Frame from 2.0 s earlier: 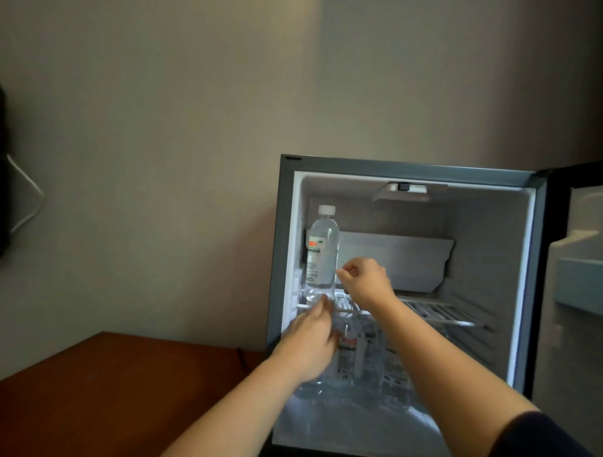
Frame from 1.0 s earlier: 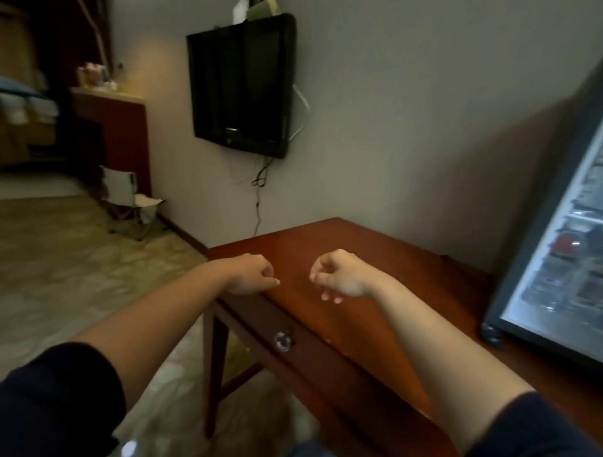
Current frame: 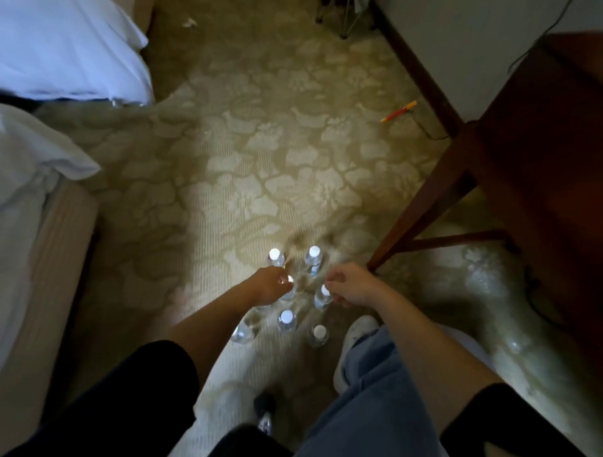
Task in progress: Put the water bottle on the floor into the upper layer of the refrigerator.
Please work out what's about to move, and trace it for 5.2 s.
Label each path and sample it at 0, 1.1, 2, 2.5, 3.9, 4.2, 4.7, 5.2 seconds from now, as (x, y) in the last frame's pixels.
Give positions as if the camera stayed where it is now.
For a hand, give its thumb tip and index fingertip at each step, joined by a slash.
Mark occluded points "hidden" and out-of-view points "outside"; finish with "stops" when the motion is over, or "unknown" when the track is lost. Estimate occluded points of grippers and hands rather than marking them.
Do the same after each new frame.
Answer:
clear water bottle with white cap: (287, 320) (295, 313) (359, 239) hidden hidden hidden hidden hidden
left hand: (293, 283)/(288, 286) (292, 314)/(286, 303) (379, 216)/(356, 201) unknown
right hand: (328, 284)/(326, 286) (323, 289)/(318, 290) (366, 247)/(371, 210) unknown

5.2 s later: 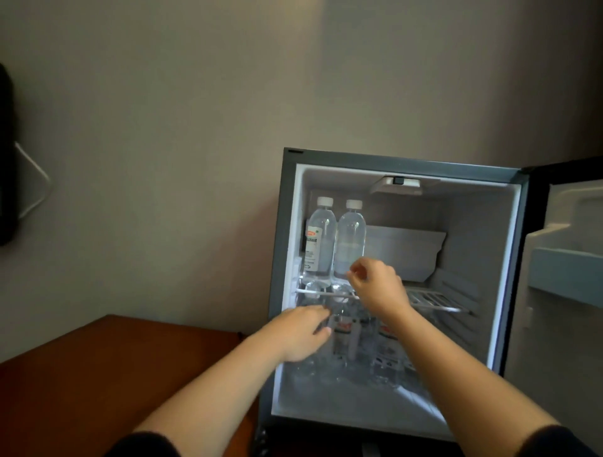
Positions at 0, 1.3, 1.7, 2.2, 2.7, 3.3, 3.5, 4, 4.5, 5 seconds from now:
clear water bottle with white cap: hidden hidden hidden hidden hidden hidden hidden hidden outside (46, 366)

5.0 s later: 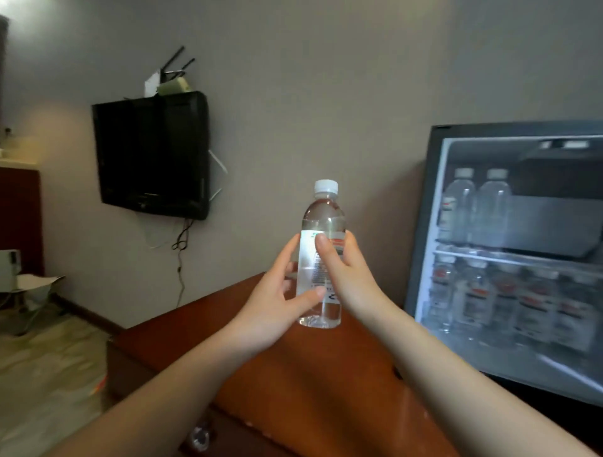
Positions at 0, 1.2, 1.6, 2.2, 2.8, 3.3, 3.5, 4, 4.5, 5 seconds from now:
clear water bottle with white cap: (321, 256) (541, 208) (527, 212) stops
left hand: (325, 289)/(312, 234) (530, 246)/(519, 208) (529, 266)/(514, 232) (494, 287)/(496, 252) (314, 320)/(304, 317) (88, 424)/(74, 430) outside outside outside outside
right hand: (314, 239)/(315, 236) (528, 203)/(546, 203) (515, 207)/(536, 204) (522, 234)/(526, 247) (341, 301)/(339, 304) (129, 390)/(132, 393) outside outside outside outside

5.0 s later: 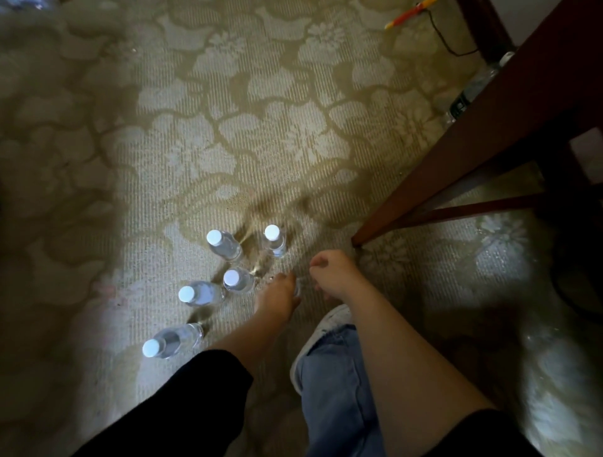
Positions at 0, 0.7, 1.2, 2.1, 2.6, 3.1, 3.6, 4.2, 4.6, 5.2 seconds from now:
left hand: (300, 297)/(292, 278) (286, 267)/(293, 255) unknown
right hand: (313, 267)/(307, 267) (318, 308)/(334, 260) unknown

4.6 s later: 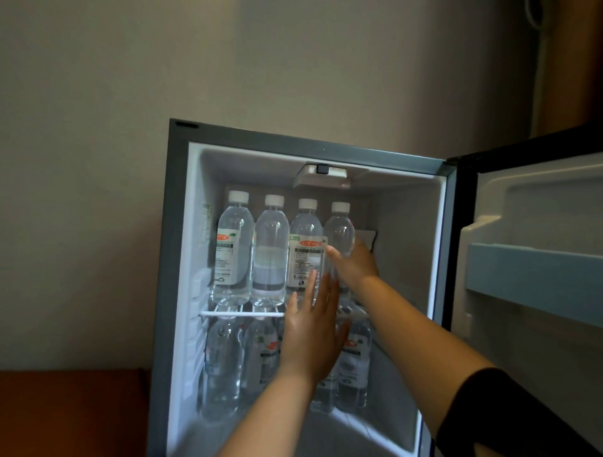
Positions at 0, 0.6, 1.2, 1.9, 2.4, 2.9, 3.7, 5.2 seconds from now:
left hand: (346, 324)/(327, 296) (288, 368)/(278, 357) outside unknown
right hand: (326, 244)/(336, 245) (311, 305)/(316, 317) outside unknown

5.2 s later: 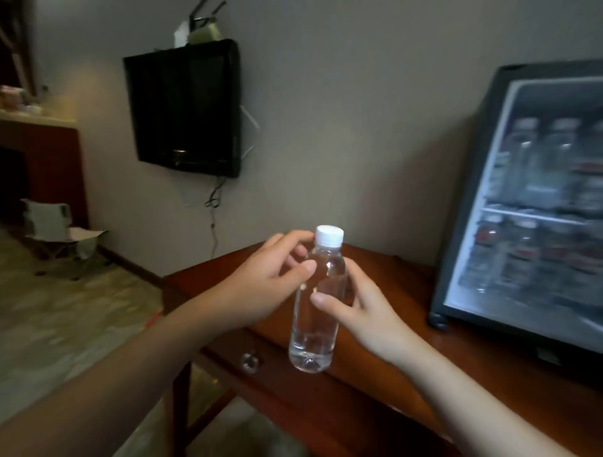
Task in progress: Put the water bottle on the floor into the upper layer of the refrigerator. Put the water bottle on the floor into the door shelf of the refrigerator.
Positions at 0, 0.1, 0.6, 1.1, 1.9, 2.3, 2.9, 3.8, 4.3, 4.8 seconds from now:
clear water bottle with white cap: (318, 302) (364, 288) (578, 231) outside outside outside outside outside hidden hidden
left hand: (318, 262)/(331, 237) (359, 262)/(374, 233) (568, 273)/(560, 196) outside outside outside outside (395, 269)/(385, 265) (192, 335)/(185, 335) outside
right hand: (310, 294)/(313, 258) (353, 276)/(355, 249) (550, 206)/(550, 212) outside outside outside outside (436, 268)/(441, 275) (236, 320)/(241, 319) outside

